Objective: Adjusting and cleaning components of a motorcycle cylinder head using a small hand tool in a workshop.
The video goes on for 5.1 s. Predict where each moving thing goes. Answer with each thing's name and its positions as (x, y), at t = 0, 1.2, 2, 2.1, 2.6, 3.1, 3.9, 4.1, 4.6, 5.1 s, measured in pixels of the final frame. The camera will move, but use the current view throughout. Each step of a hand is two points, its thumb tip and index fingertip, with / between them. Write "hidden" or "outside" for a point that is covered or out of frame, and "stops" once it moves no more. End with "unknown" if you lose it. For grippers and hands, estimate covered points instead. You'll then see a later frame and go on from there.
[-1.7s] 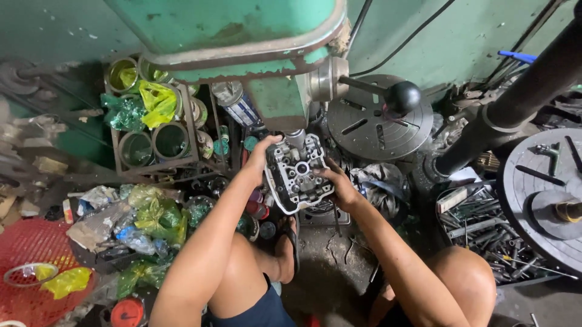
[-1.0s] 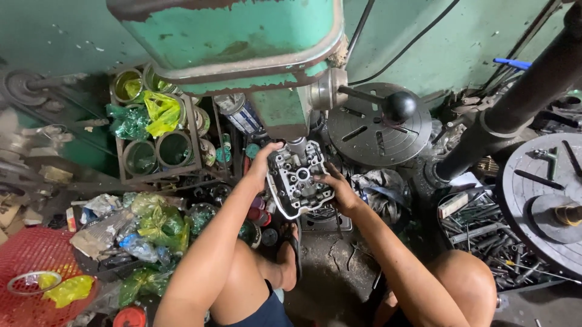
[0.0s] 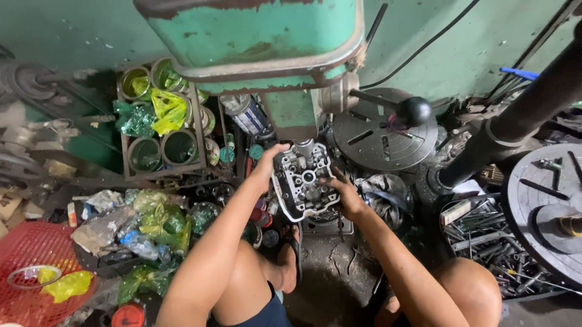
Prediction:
right hand: (318, 176)/(330, 165) (322, 193)/(328, 197) (321, 197)/(333, 213) (320, 197)/(331, 212) (323, 197)/(330, 212) (322, 197)/(329, 210) (324, 197)/(331, 210) (322, 198)/(330, 211) (323, 196)/(330, 201) (321, 198)/(329, 209)

